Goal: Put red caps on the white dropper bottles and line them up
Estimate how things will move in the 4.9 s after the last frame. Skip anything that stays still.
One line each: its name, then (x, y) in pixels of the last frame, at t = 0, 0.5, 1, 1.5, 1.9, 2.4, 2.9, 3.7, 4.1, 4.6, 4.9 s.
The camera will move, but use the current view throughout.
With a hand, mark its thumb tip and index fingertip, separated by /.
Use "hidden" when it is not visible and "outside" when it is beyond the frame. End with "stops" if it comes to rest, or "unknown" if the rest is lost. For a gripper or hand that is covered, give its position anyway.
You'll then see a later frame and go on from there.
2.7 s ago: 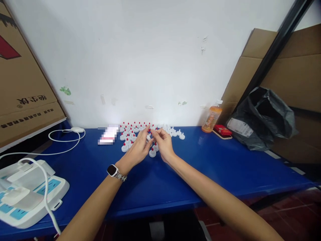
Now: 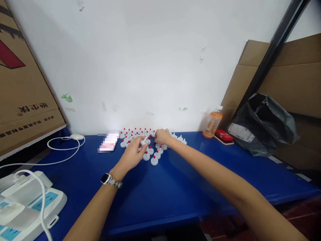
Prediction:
white dropper nozzle: (143, 142) (147, 142) (145, 143) (145, 144) (151, 146) (151, 146) (151, 146) (155, 149) (155, 147) (158, 146) (158, 146)
left hand: (148, 143)/(147, 139) (152, 145)/(151, 142) (148, 145)/(148, 141) (150, 145)/(149, 143) (155, 148)/(154, 143) (155, 148)/(154, 139) (155, 149)/(152, 135) (145, 152)/(144, 152) (146, 152)/(147, 153) (150, 151)/(149, 152) (150, 151)/(150, 152)
right hand: (157, 141)/(156, 140) (158, 138)/(158, 140) (149, 155)/(153, 154) (153, 156)/(154, 157) (157, 138)/(156, 136) (155, 139)/(156, 143) (153, 140)/(157, 141) (158, 146)/(156, 144) (159, 143)/(159, 145) (166, 146)/(164, 148) (167, 149)/(165, 151)

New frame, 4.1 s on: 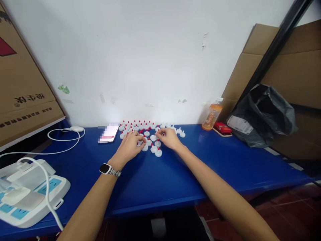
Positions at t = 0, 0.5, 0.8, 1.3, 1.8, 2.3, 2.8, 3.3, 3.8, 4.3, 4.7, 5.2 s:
white dropper nozzle: hidden hidden hidden (159, 124) (157, 121) (137, 132) (136, 134) (136, 135) (144, 138) (149, 140) stops
left hand: (145, 143)/(146, 144) (148, 142)/(148, 143) (149, 142)/(148, 143) (147, 138)/(147, 139) (141, 132)/(141, 133) (143, 134)/(140, 129) (141, 135)/(138, 131) (141, 136)/(138, 132) (149, 140)/(148, 134) (152, 143)/(152, 141) (151, 145)/(149, 144) (152, 140)/(150, 141)
right hand: (157, 134)/(157, 137) (164, 138)/(162, 140) (165, 140)/(163, 142) (160, 122)/(159, 122) (157, 116)/(156, 117) (144, 126)/(145, 126) (151, 132)/(151, 129) (145, 136)/(145, 136) (153, 131)/(152, 130) (154, 134)/(155, 134) (154, 134)/(155, 135) (152, 133)/(149, 133)

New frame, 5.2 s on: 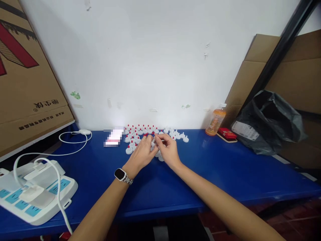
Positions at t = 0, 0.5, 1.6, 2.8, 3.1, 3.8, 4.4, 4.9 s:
white dropper nozzle: hidden hidden (167, 129) (143, 136) (142, 136) (147, 137) (153, 145) (153, 143)
small red cap: hidden hidden hidden hidden hidden (156, 128) (158, 139) (157, 138)
left hand: (156, 144)/(154, 145) (153, 142)/(145, 125) (154, 131)/(154, 133) (147, 136)/(146, 138) (146, 136)/(145, 138) (151, 139)/(150, 140) (157, 147)/(156, 147) (157, 145)/(153, 147)
right hand: (156, 138)/(153, 137) (150, 133)/(151, 134) (167, 127)/(167, 127) (153, 131)/(153, 129) (154, 131)/(154, 131) (156, 128)/(157, 129) (158, 137)/(159, 139) (159, 135)/(158, 144)

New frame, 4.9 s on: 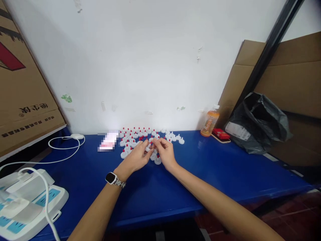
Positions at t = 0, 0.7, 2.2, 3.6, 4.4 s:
white dropper nozzle: (148, 147) (151, 139) hidden hidden hidden
white dropper nozzle: hidden hidden (161, 131) (136, 138) (147, 144)
small red cap: (151, 142) (154, 134) hidden hidden hidden
left hand: (153, 149)/(149, 151) (147, 148)/(146, 146) (151, 138)/(149, 141) (139, 140)/(138, 136) (149, 147)/(150, 141)
right hand: (154, 139)/(153, 149) (153, 135)/(156, 136) (163, 127)/(162, 128) (148, 135)/(148, 133) (151, 136)/(151, 140)

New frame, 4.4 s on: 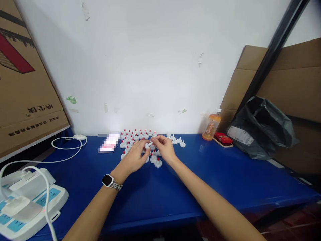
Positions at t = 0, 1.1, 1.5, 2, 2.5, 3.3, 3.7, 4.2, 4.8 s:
white dropper nozzle: (148, 145) (141, 164) stops
white dropper nozzle: hidden hidden hidden (168, 137) (147, 140) (140, 142) (145, 143) stops
small red cap: (151, 140) (140, 160) stops
left hand: (150, 148)/(151, 142) (137, 140)/(137, 143) (148, 146)/(148, 148) (157, 142)/(156, 145) (150, 144)/(150, 136) (145, 144)/(143, 140) (149, 144)/(149, 142) (150, 147)/(151, 143) (151, 145)/(150, 136)
right hand: (152, 138)/(152, 141) (140, 162)/(140, 163) (164, 136)/(163, 139) (167, 136)/(169, 136) (151, 137)/(150, 139) (150, 140)/(150, 141) (150, 139)/(151, 139) (152, 141)/(153, 141) (152, 138)/(150, 141)

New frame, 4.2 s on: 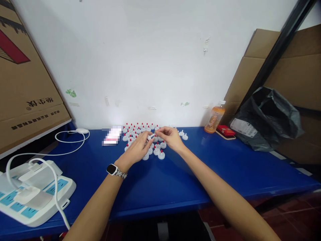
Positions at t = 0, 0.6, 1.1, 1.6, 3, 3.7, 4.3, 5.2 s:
white dropper nozzle: (150, 137) (150, 135) (150, 127) (152, 129) hidden hidden hidden hidden
white dropper nozzle: hidden hidden hidden hidden (178, 133) (141, 134) (136, 136) (151, 141)
small red cap: (155, 133) (153, 130) (153, 123) hidden hidden hidden hidden hidden
left hand: (153, 140)/(154, 136) (154, 138)/(153, 129) (150, 135)/(147, 134) (158, 149)/(156, 148) (171, 136)/(168, 139) (146, 136)/(146, 132) (140, 136)/(139, 132) (155, 144)/(155, 136)
right hand: (155, 133)/(156, 134) (155, 131)/(153, 133) (154, 127)/(154, 127) (152, 128)/(151, 127) (180, 133)/(178, 131) (156, 126)/(154, 126) (146, 133)/(146, 132) (157, 135)/(158, 137)

